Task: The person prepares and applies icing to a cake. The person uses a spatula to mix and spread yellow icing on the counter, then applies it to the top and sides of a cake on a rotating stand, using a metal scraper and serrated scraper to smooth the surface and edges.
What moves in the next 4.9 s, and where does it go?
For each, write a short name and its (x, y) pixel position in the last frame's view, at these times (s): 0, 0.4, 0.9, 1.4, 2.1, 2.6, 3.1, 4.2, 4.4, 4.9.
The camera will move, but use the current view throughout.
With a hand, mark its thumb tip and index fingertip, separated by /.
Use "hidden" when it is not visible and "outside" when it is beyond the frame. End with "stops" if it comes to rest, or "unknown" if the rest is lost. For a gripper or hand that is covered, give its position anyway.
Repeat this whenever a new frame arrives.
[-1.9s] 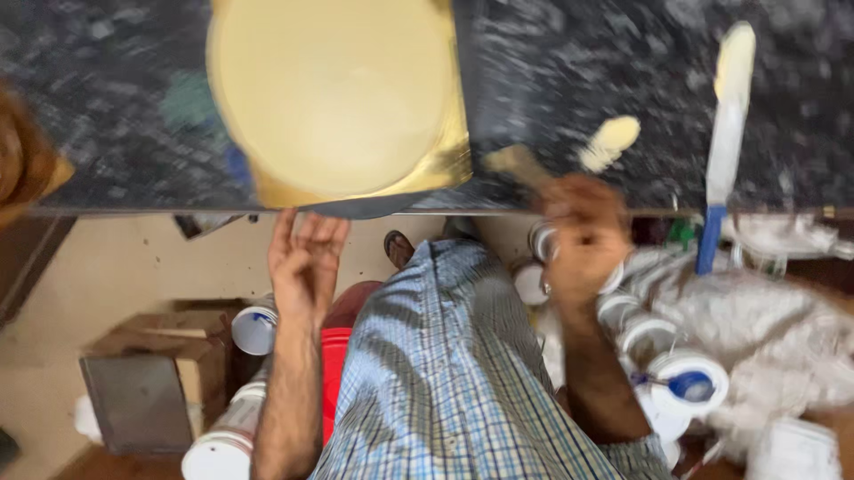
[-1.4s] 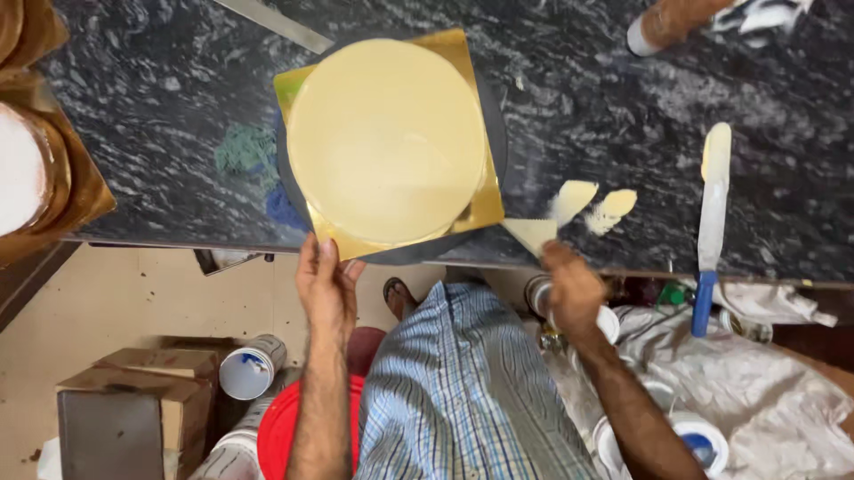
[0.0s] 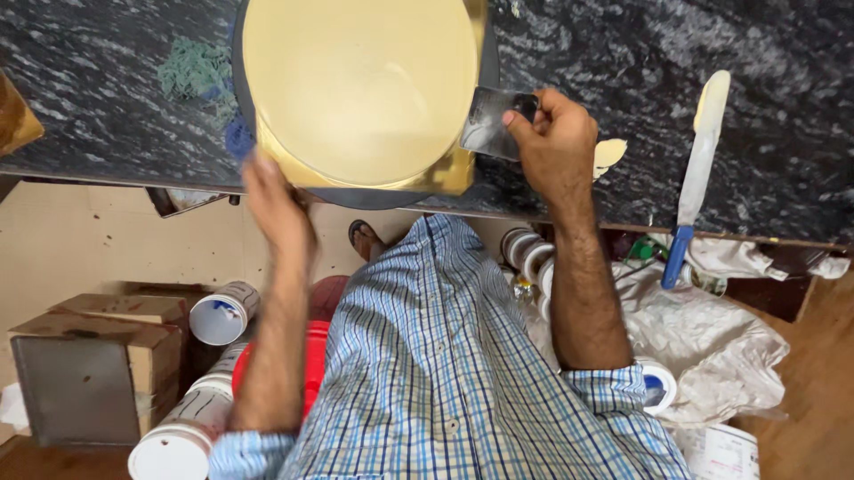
yellow iced cake on gold board: (359, 73) (364, 75) (369, 78) (366, 68) (341, 62) (337, 65) (344, 65) stops
flat metal scraper: (498, 124) (502, 126) (503, 133) (508, 129) (516, 121) (516, 127) (529, 122) (494, 113) (509, 122) (498, 116)
left hand: (266, 162)/(277, 150) (345, 233)/(324, 193) (385, 260)/(385, 202) (324, 229)/(311, 178) (315, 218)/(298, 172) (322, 230)/(305, 185) (323, 231)/(297, 181) (327, 225)/(305, 174) stops
right hand: (508, 114)/(527, 109) (513, 115)/(529, 115) (511, 122)/(533, 130) (621, 64)/(626, 60) (528, 148)/(540, 135) (512, 142)/(519, 132) (532, 142)/(535, 131) (506, 154)/(516, 134) (517, 148)/(525, 131) (508, 148)/(520, 127)

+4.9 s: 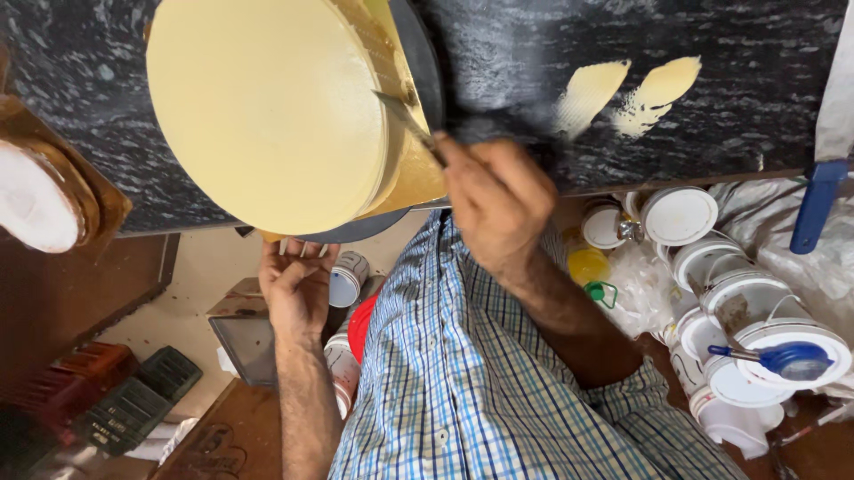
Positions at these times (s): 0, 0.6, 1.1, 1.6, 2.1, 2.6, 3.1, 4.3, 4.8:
flat metal scraper: (411, 125) (461, 81) (477, 107) (456, 110) (440, 117) (420, 121) (409, 120) stops
left hand: (312, 263)/(283, 215) (298, 259)/(264, 212) (316, 266)/(287, 219) (310, 261)/(279, 213) stops
right hand: (440, 157)/(441, 132) (483, 123)/(493, 101) (486, 130)/(491, 108) (471, 140)/(477, 118) (458, 146)/(457, 132) (454, 156)/(451, 135) (439, 158)/(441, 135) (445, 159)/(443, 134) (441, 154)/(441, 125)

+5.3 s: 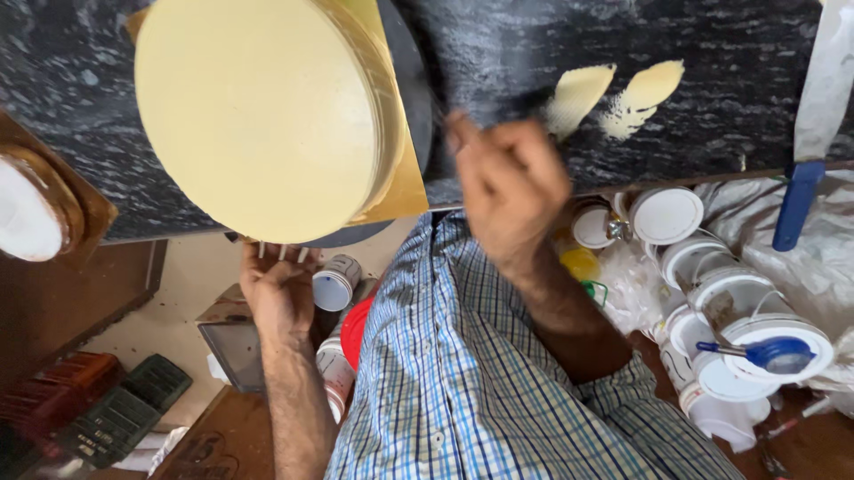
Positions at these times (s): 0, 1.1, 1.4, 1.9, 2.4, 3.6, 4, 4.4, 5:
yellow iced cake on gold board: (260, 115) (260, 103) (262, 102) (260, 104) (259, 107) (252, 118) (262, 87) stops
dark grey cake turntable: (296, 119) (297, 112) (300, 112) (300, 115) (304, 119) (287, 112) (294, 92) stops
flat metal scraper: (442, 117) (405, 114) (466, 107) (449, 97) (453, 117) outside stops
blue-handled icing spatula: (818, 117) (818, 117) (818, 117) (818, 117) (818, 117) (818, 117) outside (732, 52) outside
left hand: (298, 267)/(262, 217) (304, 264)/(274, 219) (305, 260)/(274, 215) (303, 257)/(273, 212) (305, 259)/(275, 214) (260, 238)/(275, 200) (458, 192)/(414, 180) (453, 198)/(422, 166) (430, 164)/(428, 169)
right hand: (456, 137)/(456, 126) (438, 153)/(436, 143) (473, 124)/(476, 103) (472, 134)/(477, 112) (466, 150)/(467, 132) (717, 36)/outside (808, 148)/outside (722, 129)/(752, 91) outside

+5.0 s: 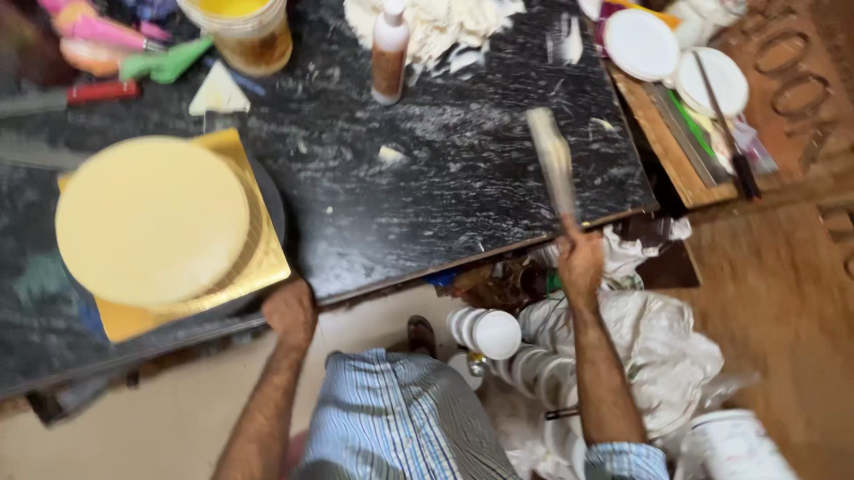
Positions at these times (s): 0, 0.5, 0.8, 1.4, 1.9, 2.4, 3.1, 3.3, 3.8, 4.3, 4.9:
yellow iced cake on gold board: (157, 223) (166, 223) (178, 226) (201, 215) (175, 233) stops
dark grey cake turntable: (184, 229) (197, 237) (206, 238) (228, 223) (202, 237) stops
blue-handled icing spatula: (560, 193) (529, 194) (367, 183) (542, 225) (488, 216) (499, 196) stops
blue and green cloth: (56, 288) (56, 288) (56, 288) (56, 288) (56, 288) (56, 288) outside outside (193, 398) (171, 393) (181, 429)
left hand: (300, 293)/(299, 298) (320, 308)/(311, 305) (308, 295)/(313, 297) (324, 287)/(323, 286) (333, 288)/(324, 276) (264, 381)/(200, 350) outside (21, 241)/outside (176, 416)/(178, 399) (168, 412)/(143, 397) (152, 422)/(187, 394)
right hand: (544, 241)/(550, 218) (534, 235)/(542, 216) (405, 223)/(407, 198) (547, 274)/(547, 255) (506, 262)/(505, 243) (446, 286)/(451, 257) (391, 366)/(391, 342) (372, 370)/(371, 343) (230, 396)/(232, 373) (178, 395)/(176, 396) (143, 379)/(158, 351)

